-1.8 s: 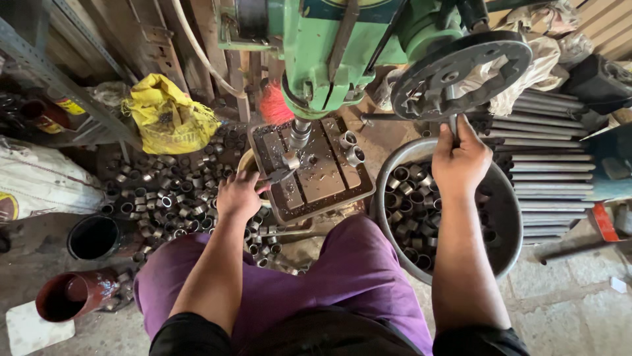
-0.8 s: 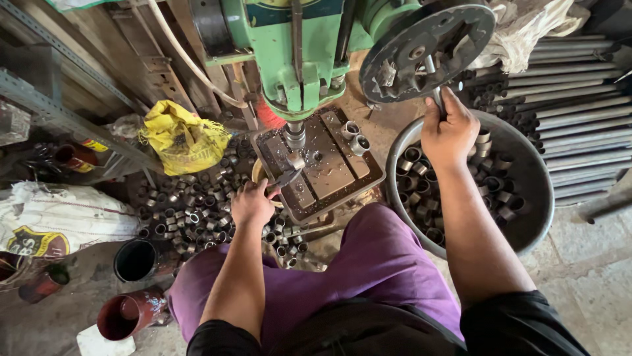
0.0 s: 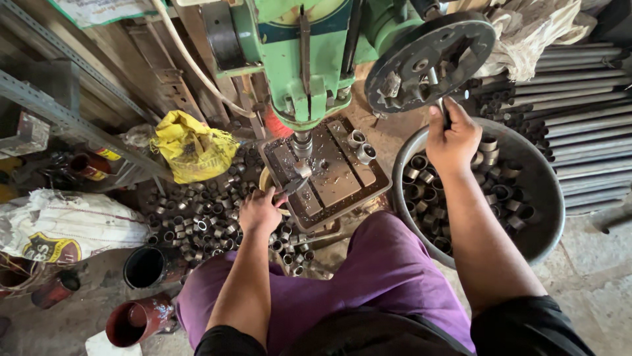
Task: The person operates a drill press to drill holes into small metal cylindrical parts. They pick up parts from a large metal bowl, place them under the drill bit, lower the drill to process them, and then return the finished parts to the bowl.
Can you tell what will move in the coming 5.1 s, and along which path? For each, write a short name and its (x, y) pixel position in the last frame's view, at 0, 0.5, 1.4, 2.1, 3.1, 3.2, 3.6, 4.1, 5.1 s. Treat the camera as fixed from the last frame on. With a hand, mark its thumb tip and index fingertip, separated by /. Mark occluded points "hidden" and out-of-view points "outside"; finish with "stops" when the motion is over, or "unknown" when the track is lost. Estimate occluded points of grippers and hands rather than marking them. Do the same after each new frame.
red-handled pliers: (288, 189) (290, 190) (290, 190) (292, 189) (281, 197) (283, 200) (256, 219) (263, 226) (327, 226)
black drill press feed wheel with handles: (428, 64) (436, 65) (433, 70) (432, 69) (412, 80) (422, 79) stops
small metal cylindrical sleeve: (303, 169) (303, 169) (304, 172) (306, 173) (295, 180) (297, 184) (270, 197) hidden hidden
left hand: (285, 197)/(273, 189) (286, 197)/(274, 190) (284, 199)/(273, 191) (285, 199)/(273, 190) (269, 218)/(264, 205) (269, 220)/(267, 201) (248, 242)/(247, 225) (253, 254)/(253, 243) (317, 237)/(316, 229)
right hand: (434, 107)/(440, 98) (447, 81)/(442, 83) (467, 92)/(463, 63) (456, 123)/(454, 95) (465, 149)/(556, 123) (453, 178)/(516, 148) (513, 222)/(518, 217) (542, 230)/(543, 216) (360, 195)/(363, 204)

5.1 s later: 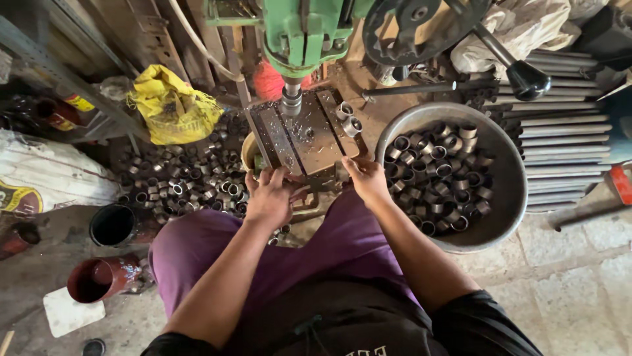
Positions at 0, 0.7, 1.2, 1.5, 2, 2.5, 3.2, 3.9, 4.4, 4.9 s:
red-handled pliers: (310, 186) (281, 162) (274, 154) (276, 154) (279, 155) stops
black drill press feed wheel with handles: (423, 16) (423, 16) (450, 28) (453, 24) (452, 25) (451, 22) (450, 23) (459, 23) (467, 23) (470, 20)
small metal cylindrical sleeve: (343, 171) (299, 146) (290, 138) stops
left hand: (299, 196)/(298, 188) (267, 176)/(262, 165) (267, 165)/(260, 152) (268, 165)/(259, 154) (271, 166)/(262, 154) (270, 164)/(262, 151) (270, 164)/(261, 153) (272, 164)/(260, 161) (274, 163)/(260, 162) (269, 166)/(261, 159)
right hand: (346, 160)/(347, 170) (394, 138)/(394, 123) (517, 62)/(542, 42) (465, 77)/(463, 76) (454, 81)/(454, 63) (470, 75)/(464, 71) (461, 81)/(453, 81) (447, 85)/(446, 86) (444, 86)/(443, 84) (439, 84)/(439, 82)

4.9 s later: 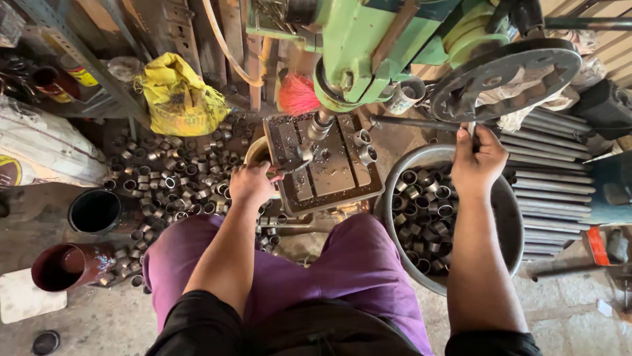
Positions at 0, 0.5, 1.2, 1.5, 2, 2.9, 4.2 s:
black drill press feed wheel with handles: (503, 80) (506, 84) (497, 88) (495, 93) (475, 83) (481, 84) (471, 77)
left hand: (276, 177)/(269, 169) (278, 178)/(269, 174) (278, 178)/(268, 169) (278, 177)/(269, 170) (277, 177)/(265, 172) (279, 177)/(267, 171) (218, 210)/(203, 199)
right hand: (460, 131)/(460, 128) (445, 128)/(442, 136) (518, 35)/(499, 33) (492, 132)/(485, 128) (484, 135)/(478, 124) (549, 167)/(610, 151) (469, 205)/(471, 199)

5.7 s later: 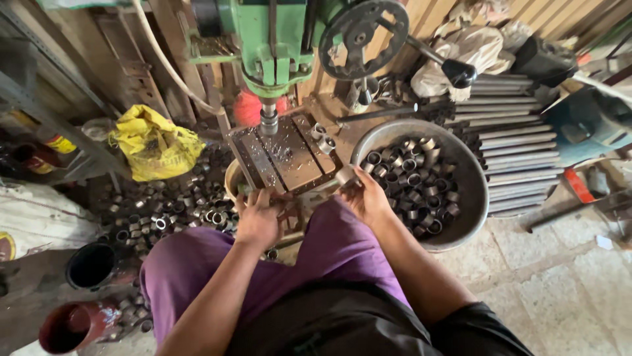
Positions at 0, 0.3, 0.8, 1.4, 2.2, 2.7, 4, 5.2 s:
red-handled pliers: (304, 198) (311, 203) (324, 208) (321, 202) (318, 205) (269, 180) (259, 172) (259, 172)
black drill press feed wheel with handles: (362, 40) (362, 40) (362, 40) (362, 40) (362, 40) (362, 40) (386, 43) (385, 45)
small metal cylindrical sleeve: (346, 175) (350, 178) (347, 180) (341, 177) (337, 180) (282, 162) (272, 155) (273, 155)
left hand: (283, 216)/(287, 205) (298, 229)/(299, 221) (308, 243)/(314, 233) (310, 236)/(313, 228) (307, 235)/(307, 232) (259, 192)/(252, 185) (255, 182)/(243, 178) (256, 179)/(244, 179)
right hand: (358, 166)/(347, 170) (369, 172)/(346, 168) (356, 170)/(344, 167) (350, 168)/(340, 165) (347, 169)/(336, 169) (409, 154)/(408, 143) (405, 97)/(409, 77) (410, 97)/(407, 79)

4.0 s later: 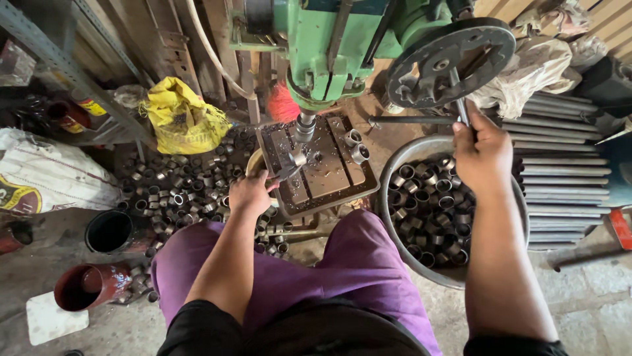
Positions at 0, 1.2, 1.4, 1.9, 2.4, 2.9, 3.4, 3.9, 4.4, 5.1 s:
right hand: (456, 123)/(464, 102) (463, 125)/(463, 104) (449, 123)/(452, 105) (465, 123)/(465, 110) (459, 124)/(461, 111) (443, 124)/(449, 112) (443, 123)/(449, 109) (440, 124)/(446, 109) (444, 118)/(441, 112) (458, 13)/(465, 11)

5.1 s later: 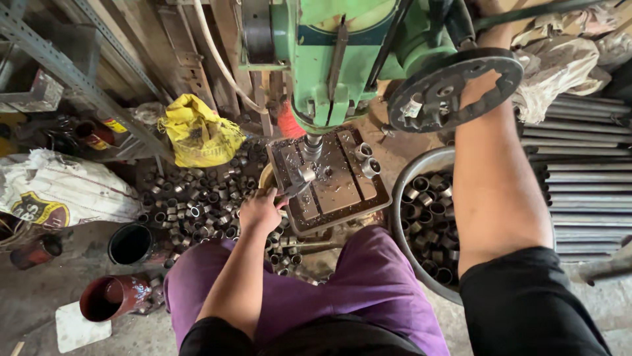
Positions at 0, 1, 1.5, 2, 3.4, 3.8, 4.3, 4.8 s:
red-handled pliers: (292, 191) (291, 190) (292, 193) (289, 191) (273, 217) (336, 238) (336, 238) (334, 243)
black drill press feed wheel with handles: (452, 91) (444, 87) (450, 91) (441, 91) (451, 104) stops
small metal cylindrical sleeve: hidden hidden hidden hidden (491, 238) (415, 229) (366, 229) (361, 230)
left hand: (286, 200)/(275, 194) (284, 201)/(272, 189) (284, 202)/(273, 196) (282, 199)/(271, 197) (260, 244)/(260, 238) (319, 254)/(326, 249) (308, 266)/(327, 253) (309, 266)/(324, 253)
right hand: (458, 29)/(466, 25) (459, 130)/(460, 135) (430, 132)/(430, 136) (513, 145)/(606, 126) (485, 241)/(490, 236) (421, 231)/(418, 220) (373, 241)/(370, 223) (371, 246)/(367, 213)

